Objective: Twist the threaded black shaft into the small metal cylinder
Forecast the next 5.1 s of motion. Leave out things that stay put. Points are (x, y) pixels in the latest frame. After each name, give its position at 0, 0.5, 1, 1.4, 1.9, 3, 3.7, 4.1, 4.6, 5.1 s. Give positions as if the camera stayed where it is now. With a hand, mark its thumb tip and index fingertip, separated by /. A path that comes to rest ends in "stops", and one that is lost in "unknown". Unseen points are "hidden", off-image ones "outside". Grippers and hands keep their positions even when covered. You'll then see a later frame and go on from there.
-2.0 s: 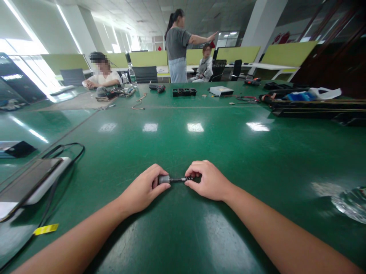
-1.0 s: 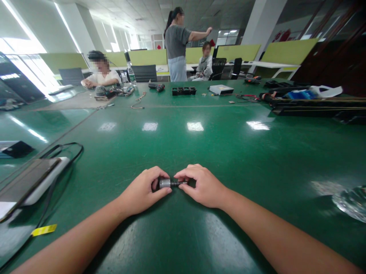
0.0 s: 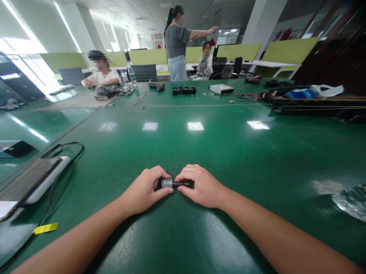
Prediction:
black coil spring: (179, 184) (179, 184) (181, 184) (193, 177) (177, 182) (178, 184) (179, 184) (179, 185) (184, 184) (191, 178)
right hand: (179, 189)/(175, 186) (180, 188)/(176, 186) (180, 189)/(180, 186) (190, 181)/(190, 180) (183, 185)/(177, 179) (180, 189)/(177, 184) (177, 190)/(174, 185) (180, 189)/(176, 187) (183, 188)/(183, 186) (188, 183)/(187, 182)

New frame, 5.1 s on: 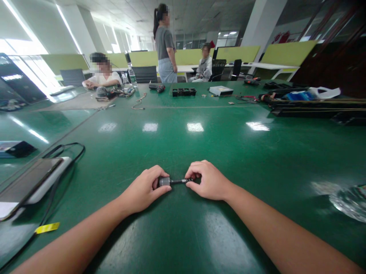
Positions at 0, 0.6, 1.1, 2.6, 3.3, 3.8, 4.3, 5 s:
black coil spring: (191, 179) (178, 184) (178, 185) (186, 184) (185, 181) (179, 183) stops
right hand: (188, 183)/(188, 182) (183, 186)/(175, 179) (182, 189)/(176, 182) (186, 188)/(185, 185) (185, 185)/(182, 181) (182, 186)/(178, 183) (179, 189)/(175, 185) (179, 189)/(178, 186)

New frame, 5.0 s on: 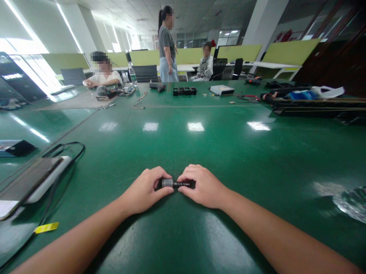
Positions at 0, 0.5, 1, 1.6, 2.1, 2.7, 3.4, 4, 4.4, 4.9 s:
black coil spring: (181, 184) (182, 184) (195, 175) (177, 182) (177, 183) (180, 185) (181, 186) (196, 178) (193, 179) (178, 184)
right hand: (179, 189)/(178, 186) (182, 189)/(182, 186) (190, 180)/(191, 179) (185, 186)/(178, 179) (185, 186)/(175, 178) (179, 191)/(174, 185) (180, 192)/(179, 187) (192, 183)/(192, 181) (190, 185)/(190, 182) (187, 190)/(176, 178)

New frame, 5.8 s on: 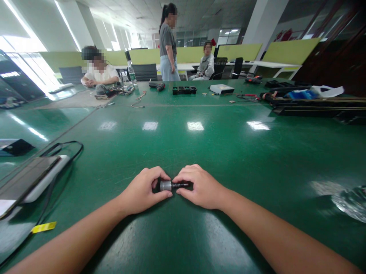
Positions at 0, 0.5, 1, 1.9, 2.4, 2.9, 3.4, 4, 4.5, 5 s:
black coil spring: (178, 186) (179, 185) (181, 185) (186, 183) (190, 178) (176, 184) stops
right hand: (178, 192)/(173, 186) (178, 191)/(174, 187) (179, 191)/(177, 187) (184, 188)/(184, 185) (186, 182)/(187, 181) (183, 187)/(174, 179) (182, 188)/(173, 180) (180, 190)/(174, 183) stops

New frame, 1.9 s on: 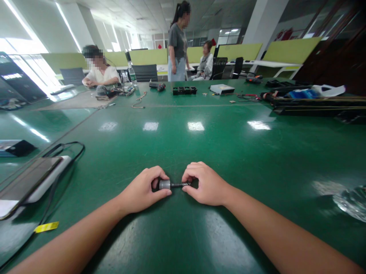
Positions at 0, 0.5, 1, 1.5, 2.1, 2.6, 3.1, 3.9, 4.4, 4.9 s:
black coil spring: (187, 183) (191, 178) (177, 184) (177, 185) (178, 185) (178, 185) (178, 185) (181, 184) (194, 175) (178, 182)
right hand: (185, 188)/(185, 185) (187, 182)/(188, 181) (184, 187)/(175, 179) (183, 188)/(175, 181) (181, 190)/(175, 184) (180, 191)/(175, 185) (179, 191)/(175, 184) (179, 190)/(177, 186) (192, 179)/(191, 178) (183, 185)/(179, 179)

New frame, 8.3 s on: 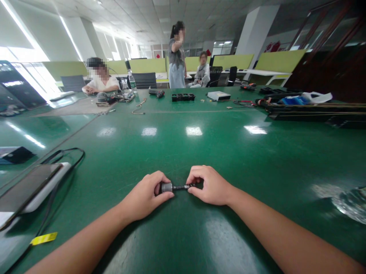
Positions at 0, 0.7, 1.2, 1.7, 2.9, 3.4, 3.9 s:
black coil spring: (193, 184) (180, 190) stops
right hand: (189, 190)/(189, 188) (185, 194)/(175, 184) (182, 196)/(177, 189) (181, 196)/(179, 191) (187, 194)/(177, 183) (185, 195)/(177, 186) (181, 197)/(175, 190)

